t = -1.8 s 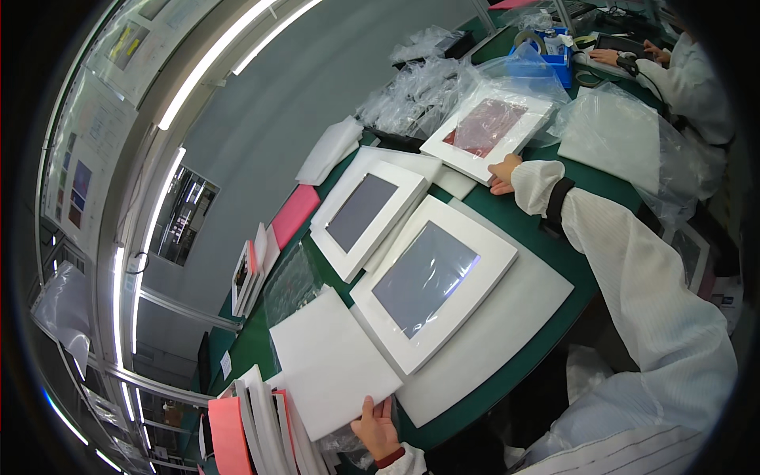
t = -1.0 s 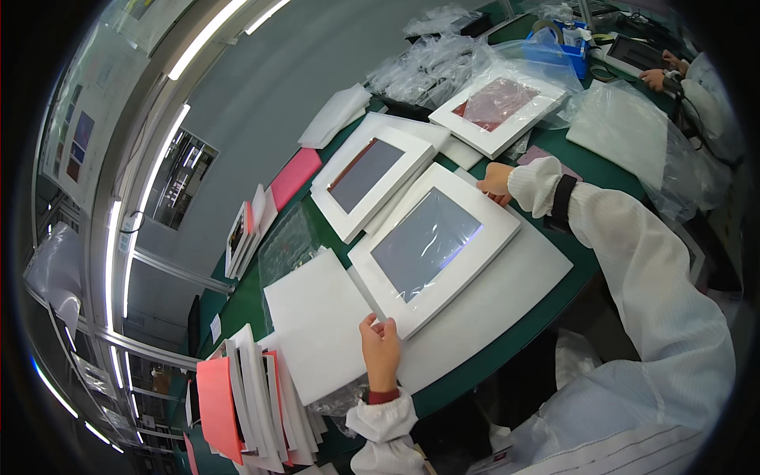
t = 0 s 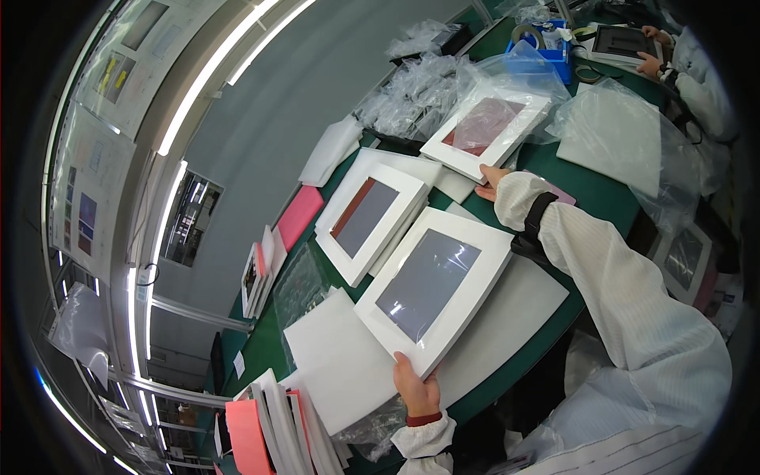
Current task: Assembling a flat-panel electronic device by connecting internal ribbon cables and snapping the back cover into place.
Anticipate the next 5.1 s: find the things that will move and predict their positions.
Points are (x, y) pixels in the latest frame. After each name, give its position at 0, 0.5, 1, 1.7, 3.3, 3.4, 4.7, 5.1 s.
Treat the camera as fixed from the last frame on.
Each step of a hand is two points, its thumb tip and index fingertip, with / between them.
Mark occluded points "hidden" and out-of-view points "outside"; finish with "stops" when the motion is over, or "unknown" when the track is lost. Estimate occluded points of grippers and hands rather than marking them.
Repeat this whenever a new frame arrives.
white panel device with grey screen: (429, 286) (425, 313) (421, 302) (460, 134) (481, 134) stops
white panel device with red screen: (484, 128) (482, 116) (432, 133) outside (394, 336) (393, 335) (460, 324) (476, 324)
left hand: (395, 353)/(405, 343) (391, 386)/(400, 374) (383, 394)/(392, 376) (434, 172)/(441, 178) (369, 396)/(385, 390) (370, 397)/(386, 391) (438, 389)/(417, 374) (478, 387)/(466, 377)
right hand: (480, 162)/(482, 174) (476, 135)/(480, 140) (503, 109)/(489, 124) (636, 41)/(603, 50) (497, 351)/(472, 321) (495, 347)/(472, 319) (542, 329)/(531, 314) (485, 354)/(481, 343)

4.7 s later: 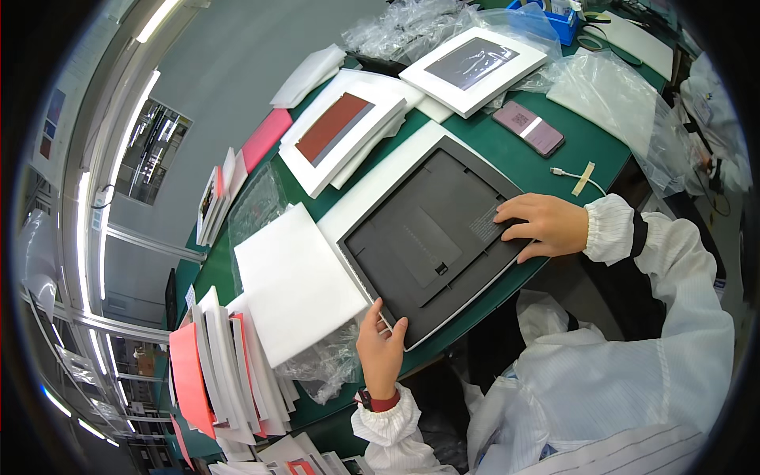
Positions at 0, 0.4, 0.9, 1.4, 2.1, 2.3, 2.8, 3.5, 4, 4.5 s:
white panel device with red screen: (430, 242) (446, 243) stops
black back cover: (430, 237) (436, 233) (436, 233) (436, 233) (436, 233) (436, 233) (436, 233) (476, 210) (464, 184) (431, 163)
small black stand plate: (422, 247) (422, 247) (420, 241) (381, 221) (386, 230) (391, 190) (544, 156) (577, 174) (569, 177) (552, 198)
left hand: (399, 320)/(376, 301) (446, 319)/(433, 305) (454, 319)/(441, 304) (456, 317)/(442, 303) (455, 317)/(442, 303) (456, 316)/(443, 302) (449, 316)/(440, 301) (441, 324)/(433, 305) (377, 306)/(378, 282) (327, 262)/(330, 245)
right hand: (522, 258)/(512, 239) (456, 280)/(452, 267) (449, 276)/(448, 264) (368, 201)/(372, 197) (391, 224)/(377, 218) (403, 179)/(392, 162) (574, 139)/(565, 128) (602, 181)/(603, 166) (596, 189)/(595, 174) (578, 218)/(573, 214)

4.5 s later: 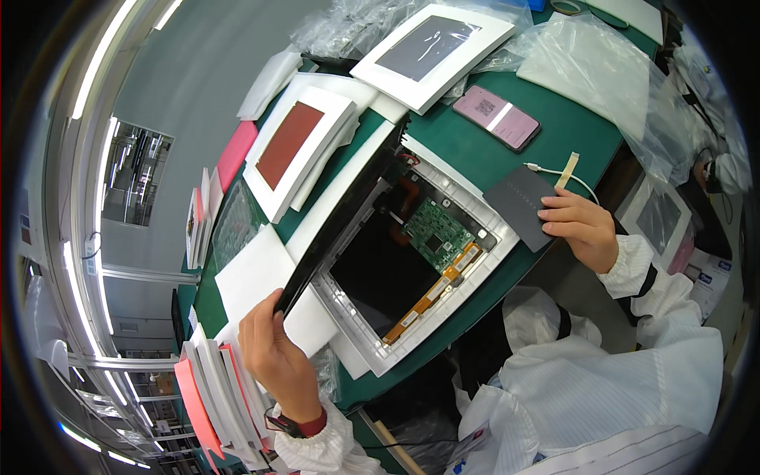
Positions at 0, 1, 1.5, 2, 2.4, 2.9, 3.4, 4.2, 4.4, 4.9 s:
white panel device with red screen: (410, 259) (410, 259) (410, 259) (363, 280) (335, 305) (332, 305) (336, 299) (354, 304) stops
black back cover: (344, 214) (347, 234) (320, 245) (293, 149) (381, 154) (417, 166) (417, 175) (447, 172) stops
small black stand plate: (525, 205) (523, 221) stops
left hand: (274, 312)/(275, 295) (322, 338)/(310, 321) (418, 331)/(437, 324) (335, 359)/(339, 350) (276, 353)/(282, 341) (271, 347)/(278, 333) (271, 342)/(278, 329) (287, 337)/(298, 330) (291, 336)/(301, 329) (296, 338)/(303, 330)
right hand: (559, 224)/(553, 223) (404, 185)/(389, 179) (377, 152)/(356, 155) (340, 66)/(326, 54) (458, 58)/(450, 52) (516, 54)/(500, 47) (525, 68)/(505, 78) (522, 120)/(511, 127) (523, 130)/(516, 137) (528, 143)/(524, 137)

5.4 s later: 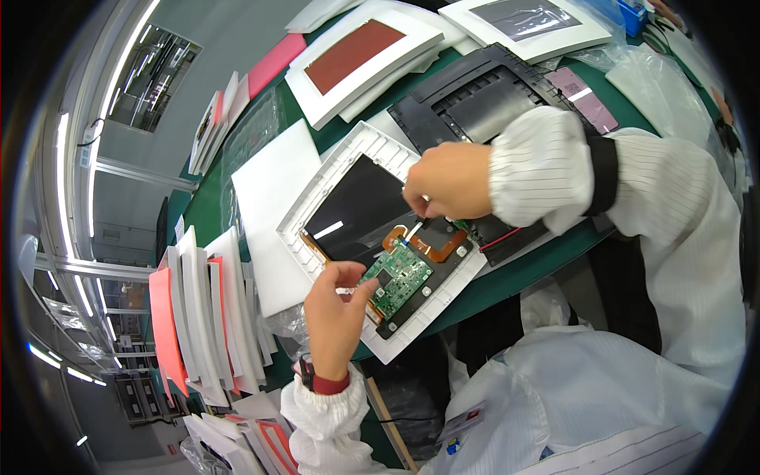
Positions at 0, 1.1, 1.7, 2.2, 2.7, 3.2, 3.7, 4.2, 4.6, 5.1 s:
left hand: (367, 286)/(356, 277) (394, 250)/(391, 264) (390, 250)/(386, 264) (394, 248)/(390, 262) (367, 282)/(354, 278) (369, 330)/(346, 318) (374, 323)/(345, 310) (384, 273)/(315, 270) (393, 260)/(317, 265) (397, 256)/(326, 258)

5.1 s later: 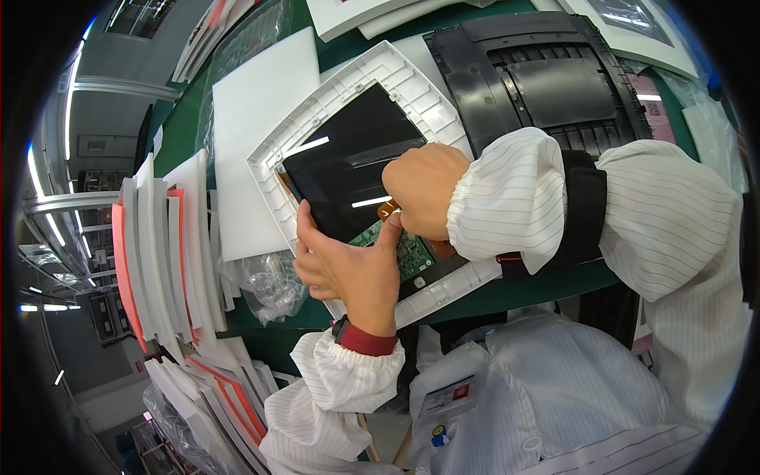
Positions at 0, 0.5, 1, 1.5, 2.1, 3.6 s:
white panel device with red screen: (370, 188) (370, 188) (370, 188) (375, 196) (375, 199) (375, 206)
black back cover: (544, 113) (544, 113) (544, 113) (556, 147) (566, 130) (489, 58)
left hand: (391, 223)/(302, 212) (385, 225)/(304, 211) (349, 287)/(277, 262) (323, 301)/(306, 282) (318, 294)/(321, 266) (489, 246)/(480, 238)
right hand: (402, 222)/(418, 205) (398, 225)/(414, 204) (506, 122)/(497, 102) (637, 115)/(634, 95) (647, 78)/(640, 79) outside

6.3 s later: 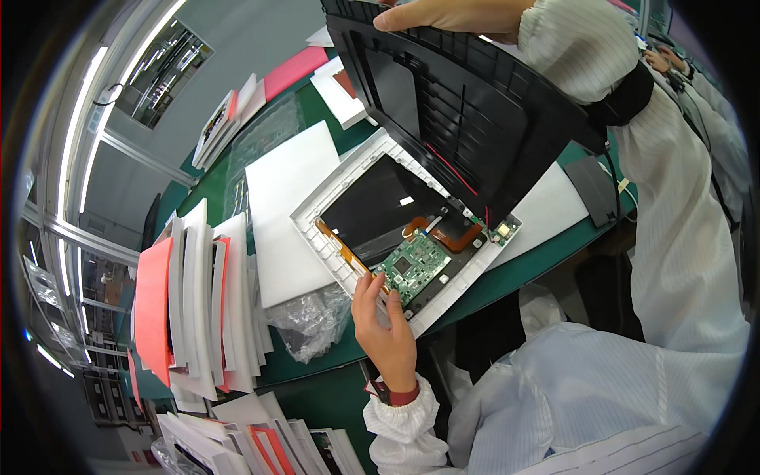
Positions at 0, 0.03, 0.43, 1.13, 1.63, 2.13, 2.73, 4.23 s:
white panel device with red screen: (398, 232) (397, 231) (401, 232) (385, 143) (385, 143) (486, 221) (485, 224) (419, 240)
black back cover: (457, 107) (456, 106) (455, 133) (365, 268) (381, 241) (361, 241) (369, 238) (399, 234)
left hand: (392, 292)/(380, 276) (391, 293)/(380, 276) (387, 290)/(373, 275) (331, 291)/(326, 257) (352, 327)/(350, 292) (333, 329)/(332, 295) (333, 322)/(335, 293) (368, 299)/(356, 274)
right hand: (382, 28)/(387, 34) (381, 26)/(387, 31) (337, 67)/(354, 50) (262, 275)/(293, 263) (488, 181)/(489, 184) (481, 208)/(486, 202) (480, 209)/(486, 203) (466, 199)/(467, 185)

